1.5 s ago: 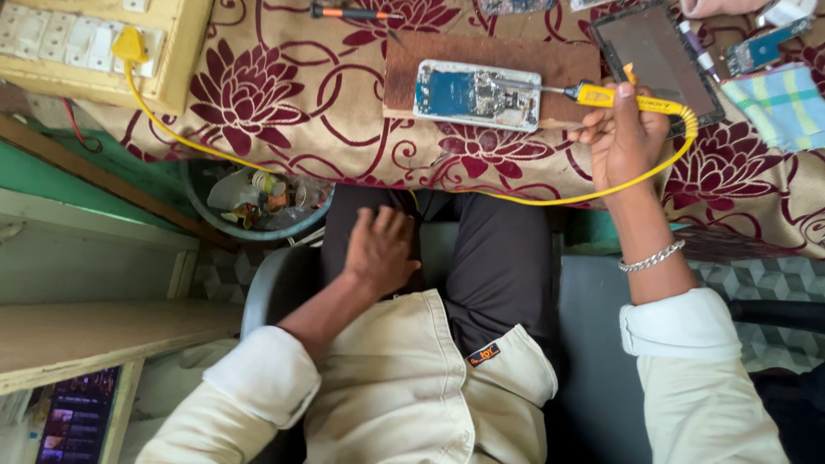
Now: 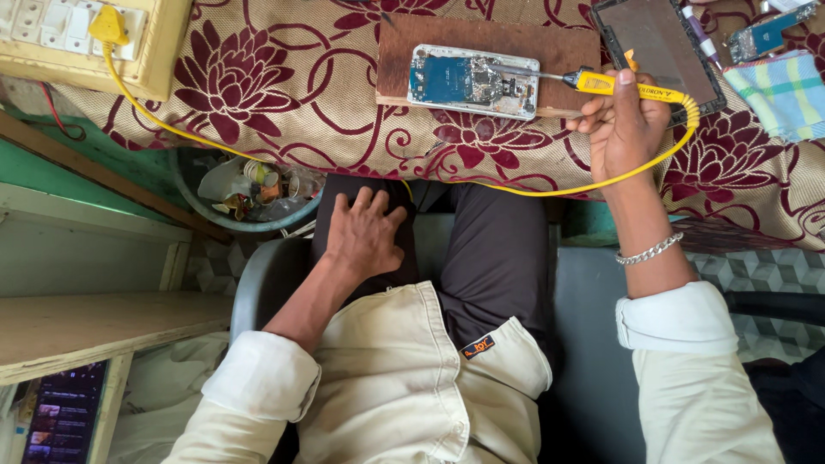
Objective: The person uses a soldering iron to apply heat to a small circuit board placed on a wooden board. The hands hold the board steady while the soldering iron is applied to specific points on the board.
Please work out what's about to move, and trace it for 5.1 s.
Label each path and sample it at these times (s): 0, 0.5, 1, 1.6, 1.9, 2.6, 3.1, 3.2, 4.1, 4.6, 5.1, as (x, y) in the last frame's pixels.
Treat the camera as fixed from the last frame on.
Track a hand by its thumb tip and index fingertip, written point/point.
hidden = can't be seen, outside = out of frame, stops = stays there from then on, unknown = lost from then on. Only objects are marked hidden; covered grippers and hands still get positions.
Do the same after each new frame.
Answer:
left hand: (391, 254)/(396, 219) (380, 235)/(389, 224) (386, 232)/(399, 218) (386, 234)/(397, 215) (387, 234)/(402, 212) (388, 239)/(399, 210) (393, 219)/(401, 216) (393, 218)/(402, 216) (398, 197)/(397, 192) (396, 222)/(406, 212) (396, 221)/(403, 211)

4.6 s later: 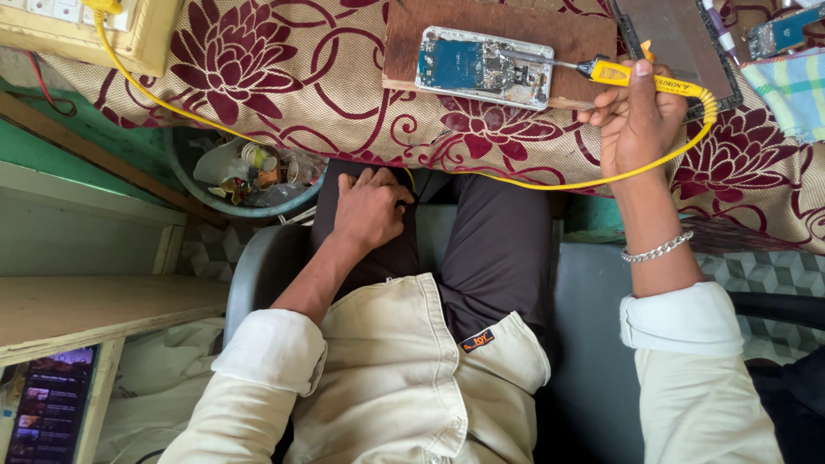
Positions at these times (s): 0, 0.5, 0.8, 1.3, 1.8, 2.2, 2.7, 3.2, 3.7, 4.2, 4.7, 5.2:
left hand: (397, 214)/(408, 204) (398, 213)/(405, 203) (397, 210)/(406, 205) (397, 211)/(405, 208) (403, 211)/(409, 208) (405, 182)/(406, 179) (404, 211)/(412, 185) (405, 217)/(407, 206) (410, 213)/(410, 208) (415, 224)/(421, 215) (406, 195)/(436, 165) (395, 174)/(425, 133)
right hand: (646, 63)/(624, 71) (648, 63)/(625, 70) (646, 61)/(624, 69) (648, 62)/(627, 71) (647, 62)/(624, 69) (648, 61)/(624, 69) (646, 63)/(625, 69) (647, 65)/(625, 72) (651, 66)/(622, 73) (664, 69)/(621, 74) (676, 70)/(628, 74) (654, 64)/(625, 75)

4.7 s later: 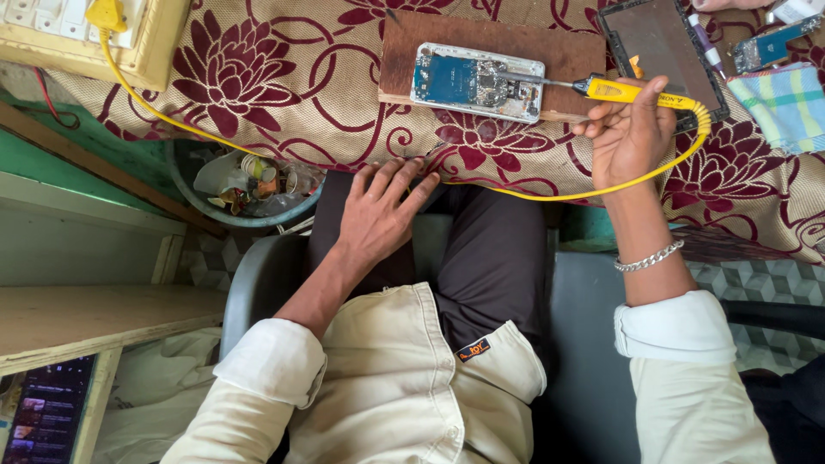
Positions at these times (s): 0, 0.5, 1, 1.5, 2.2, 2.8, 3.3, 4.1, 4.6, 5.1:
left hand: (403, 202)/(433, 173) (392, 182)/(421, 142) (378, 180)/(386, 118) (377, 180)/(388, 117) (379, 176)/(386, 118) (379, 173)/(387, 118) (381, 172)/(387, 118) (417, 146)/(430, 63) (420, 154)/(424, 81) (421, 143)/(420, 83)
right hand: (667, 82)/(621, 84) (646, 75)/(617, 86) (641, 77)/(616, 86) (640, 78)/(616, 86) (638, 78)/(617, 83) (638, 79)/(617, 84) (636, 79)/(615, 83) (636, 79)/(616, 84) (642, 85)/(615, 84) (638, 90)/(617, 79)

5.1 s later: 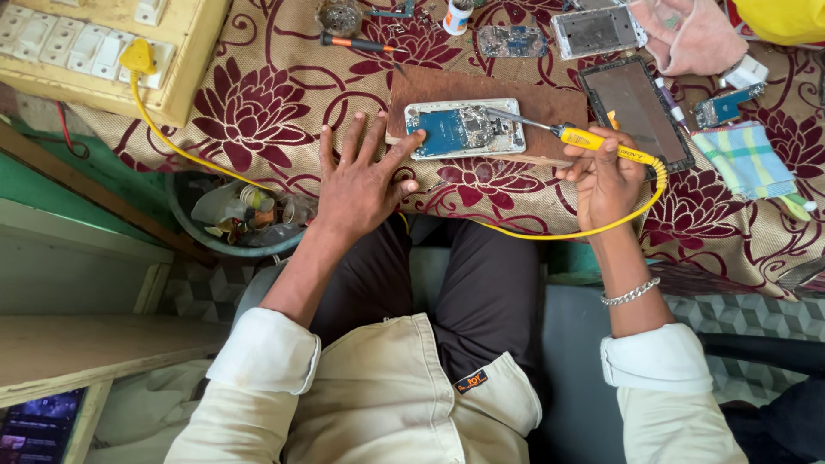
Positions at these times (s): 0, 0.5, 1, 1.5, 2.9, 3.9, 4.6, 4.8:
yellow soldering iron: (576, 137) (574, 139) (573, 136) (577, 138) (568, 140) (558, 150) (557, 150) (552, 153)
left hand: (421, 185)/(421, 132) (436, 164)/(424, 130) stops
right hand: (613, 141)/(595, 131) (620, 142)/(590, 132) (609, 135)/(590, 133) (616, 133)/(589, 137) (601, 132)/(591, 144) (588, 149)/(584, 160) (586, 148)/(585, 159) (578, 154)/(579, 164)

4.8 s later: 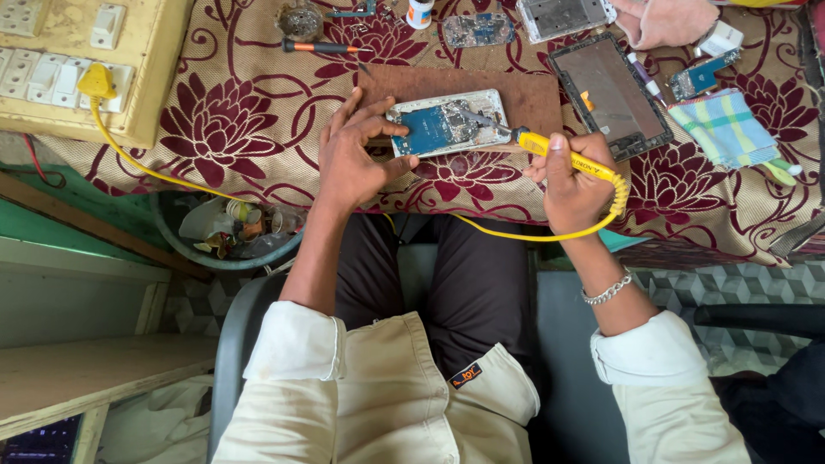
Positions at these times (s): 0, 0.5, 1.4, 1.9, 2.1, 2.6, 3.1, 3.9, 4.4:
right hand: (557, 141)/(559, 150) (548, 147)/(551, 156) (561, 143)/(563, 151) (547, 146)/(548, 145) (550, 144)/(551, 149) (568, 128)/(562, 141) (569, 127)/(563, 142) (566, 131)/(562, 142) (564, 135)/(563, 149)

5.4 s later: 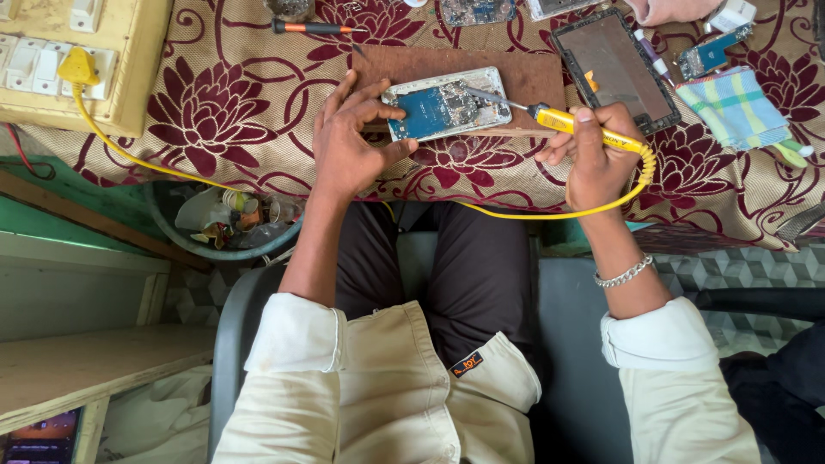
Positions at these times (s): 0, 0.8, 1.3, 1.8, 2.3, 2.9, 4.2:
yellow soldering iron: (550, 117) (554, 117) (534, 122) (541, 117) (545, 116) (547, 117) (557, 114)
right hand: (584, 111)/(579, 124) (591, 111)/(585, 123) (560, 120)/(557, 126) (571, 109)/(565, 122) (577, 108)/(570, 116) (580, 109)/(570, 117) (592, 105)/(589, 120)

